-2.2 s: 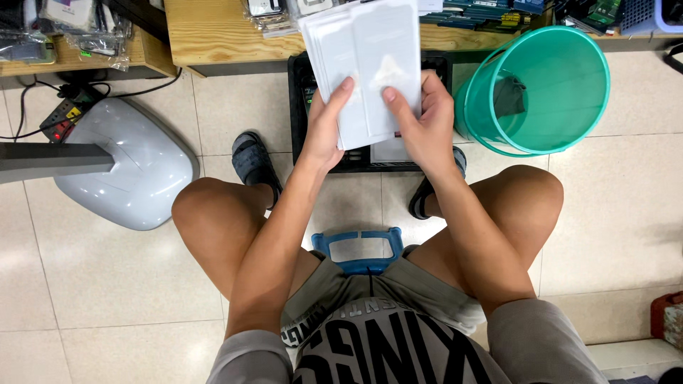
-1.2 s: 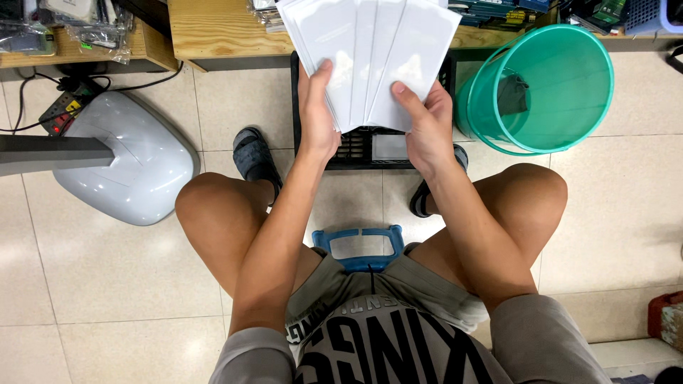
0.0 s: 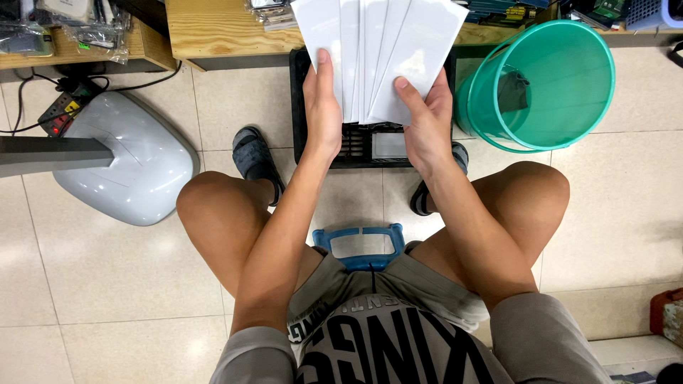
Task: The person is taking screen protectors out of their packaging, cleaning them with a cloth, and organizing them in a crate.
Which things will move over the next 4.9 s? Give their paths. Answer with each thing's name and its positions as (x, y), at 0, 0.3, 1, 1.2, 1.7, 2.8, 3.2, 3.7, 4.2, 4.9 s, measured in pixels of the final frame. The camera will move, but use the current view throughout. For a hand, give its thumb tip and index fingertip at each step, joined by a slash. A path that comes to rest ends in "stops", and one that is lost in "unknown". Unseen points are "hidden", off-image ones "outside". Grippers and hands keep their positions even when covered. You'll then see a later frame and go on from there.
stack of white screen protector sleeves: (376, 55) (366, 65) (335, 72) (371, 78) (343, 75) (314, 106) stops
white paper sleeve: hidden hidden hidden hidden hidden hidden (321, 101) (334, 51) (365, 92) (362, 88)
left hand: (334, 55)/(339, 39) (366, 69)/(368, 60) (343, 61)/(315, 40) (398, 96)/(355, 36) (369, 75)/(321, 45) (404, 137)/(400, 106) (398, 131)/(393, 99) (338, 69)/(288, 48) (381, 72)/(361, 72) (386, 70)/(363, 67)
right hand: (398, 79)/(413, 53) (377, 93)/(391, 62) (391, 87)/(379, 64) (433, 72)/(386, 62) (370, 102)/(357, 75) (322, 120)/(329, 119) (328, 115)/(334, 116) (355, 74)/(364, 77) (378, 144)/(395, 147) (376, 137)/(394, 146)

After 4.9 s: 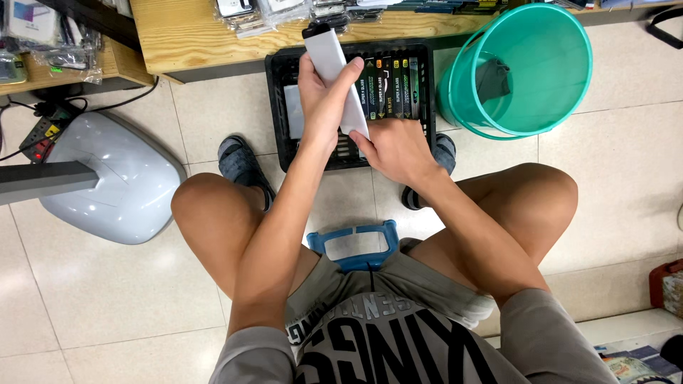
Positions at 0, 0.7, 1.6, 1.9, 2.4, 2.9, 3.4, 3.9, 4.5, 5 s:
white paper sleeve: (338, 83) (361, 101) (348, 96) (345, 87) (350, 87) (352, 95) (344, 93) (339, 93) (338, 93) (346, 81)
black screen protector with gold print: (324, 28) (384, 73) (417, 61) (387, 74) (383, 76) (384, 80) (377, 78) (370, 78) (371, 75) (370, 69)
left hand: (359, 62)/(337, 62) (374, 120)/(351, 69) (343, 84)/(318, 54) (344, 73)/(338, 51) (357, 72)/(360, 60) (358, 76)/(366, 69) (350, 73)/(356, 80) (344, 69)/(351, 72) (343, 70)/(352, 67) (325, 69)/(342, 81)
right hand: (357, 131)/(377, 140) (402, 57)/(396, 65) (467, 38)/(404, 27) (422, 50)/(369, 47) (413, 51)/(376, 46) (397, 57)/(378, 53) (412, 56)/(376, 47) (400, 57)/(366, 51) (400, 57)/(365, 50) (397, 62)/(395, 82)

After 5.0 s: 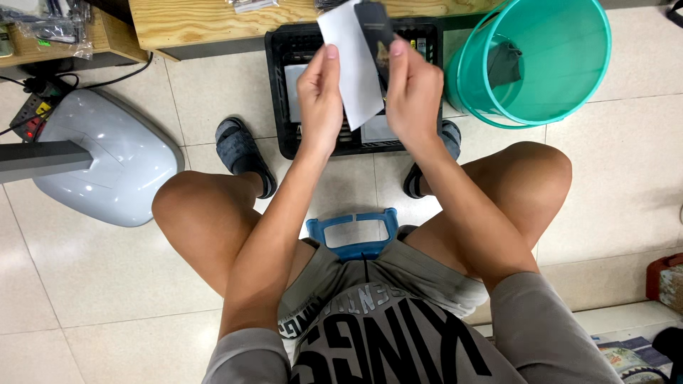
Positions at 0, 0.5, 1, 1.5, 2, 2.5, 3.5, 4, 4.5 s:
white paper sleeve: (351, 64) (329, 65) (324, 70) (327, 70) (342, 82) (376, 93) (380, 119) (369, 119) (359, 101)
black screen protector with gold print: (378, 51) (358, 60) (361, 67) (366, 69) (383, 53) (475, 11) (416, 22) (400, 54) hidden
left hand: (329, 50)/(348, 64) (337, 49)/(346, 39) (340, 47)/(342, 51) (347, 52)/(335, 75) (355, 57)/(349, 48) (382, 82)/(359, 107) (392, 102)/(387, 115) (387, 98)/(385, 110) (367, 69)/(366, 86)
right hand: (408, 45)/(405, 66) (373, 68)/(366, 29) (363, 92)/(394, 28) (403, 56)/(398, 40) (362, 82)/(404, 14) outside (458, 19)/outside (467, 20)/outside (393, 60)/(377, 56)

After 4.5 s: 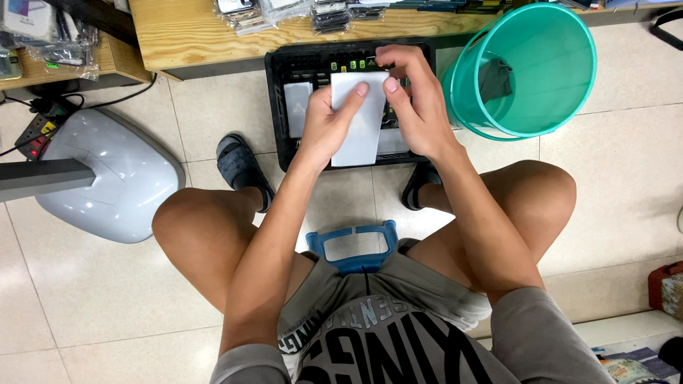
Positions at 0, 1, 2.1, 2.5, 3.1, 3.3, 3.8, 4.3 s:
white paper sleeve: (357, 118) (391, 85) (386, 81) (386, 81) (386, 81) (386, 81) (386, 81) hidden
white paper sleeve: hidden hidden hidden (302, 102) (326, 90) (337, 101) (359, 86) (372, 101)
black screen protector with gold print: hidden hidden hidden hidden hidden hidden (368, 62) (401, 75)
left hand: (364, 89)/(363, 104) (345, 95)/(339, 81) (372, 114)/(373, 105) (373, 106)/(374, 98) (346, 64)/(289, 66) (360, 75)/(323, 58) (385, 103)/(337, 58) (375, 122)/(365, 69)
right hand: (388, 81)/(373, 77) (402, 108)/(401, 108) (300, 129)/(315, 124) (310, 119)/(315, 124) (356, 123)/(361, 118) (351, 161)/(355, 134) (389, 116)/(384, 113) (418, 63)/(412, 70)

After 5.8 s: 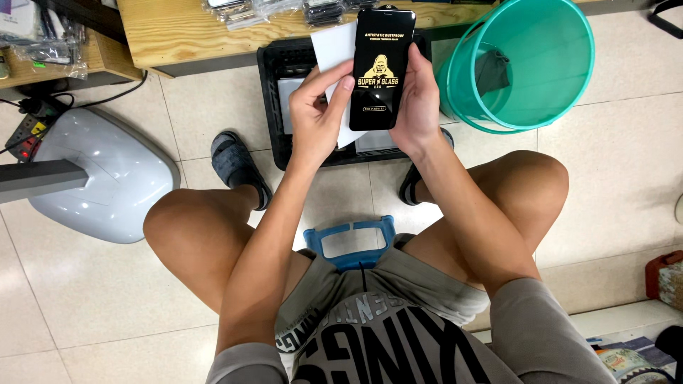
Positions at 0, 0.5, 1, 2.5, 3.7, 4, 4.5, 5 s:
white paper sleeve: (337, 80) (335, 85) (338, 86) (330, 83) (315, 80) (318, 84) (327, 90) (331, 92)
black screen protector with gold print: (380, 69) (376, 70) (378, 72) (379, 69) (345, 75) (351, 79) (360, 90) (362, 92)
left hand: (349, 80)/(352, 62) (347, 78)/(349, 61) (348, 76)/(351, 61) (324, 71)/(321, 62) (322, 66)/(333, 72) (327, 68)/(336, 76) (339, 76)/(338, 97) (345, 79)/(337, 101)
right hand: (413, 47)/(380, 39) (409, 47)/(371, 41) (411, 47)/(375, 40) (408, 51)/(421, 88) (371, 73)/(373, 50) (358, 86)/(378, 65) (361, 80)/(391, 28) (393, 50)/(385, 38)

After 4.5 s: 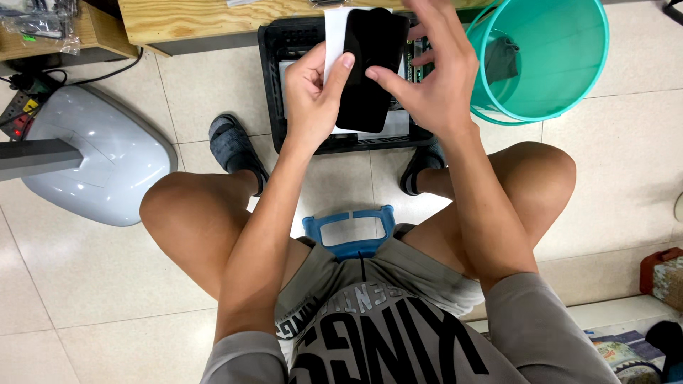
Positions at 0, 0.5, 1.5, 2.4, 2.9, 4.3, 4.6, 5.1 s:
white paper sleeve: (334, 68) (338, 71) (332, 63) (373, 104) (376, 110) (367, 108) (339, 73) (398, 68)
black screen protector with gold print: (369, 69) (371, 73) (374, 61) (462, 29) (455, 26) hidden hidden hidden
left hand: (348, 54)/(346, 77) (354, 57)/(345, 81) (357, 64)/(344, 51) (386, 101)/(358, 111) (387, 107)/(371, 115) (379, 86)/(379, 92) (346, 60)/(341, 49) (328, 60)/(315, 43)
right hand: (371, 60)/(405, 2) (406, 27)/(398, 14) (345, 87)/(401, 2) outside outside (432, 29)/(373, 57) (381, 66)/(373, 42) (403, 78)/(401, 89)

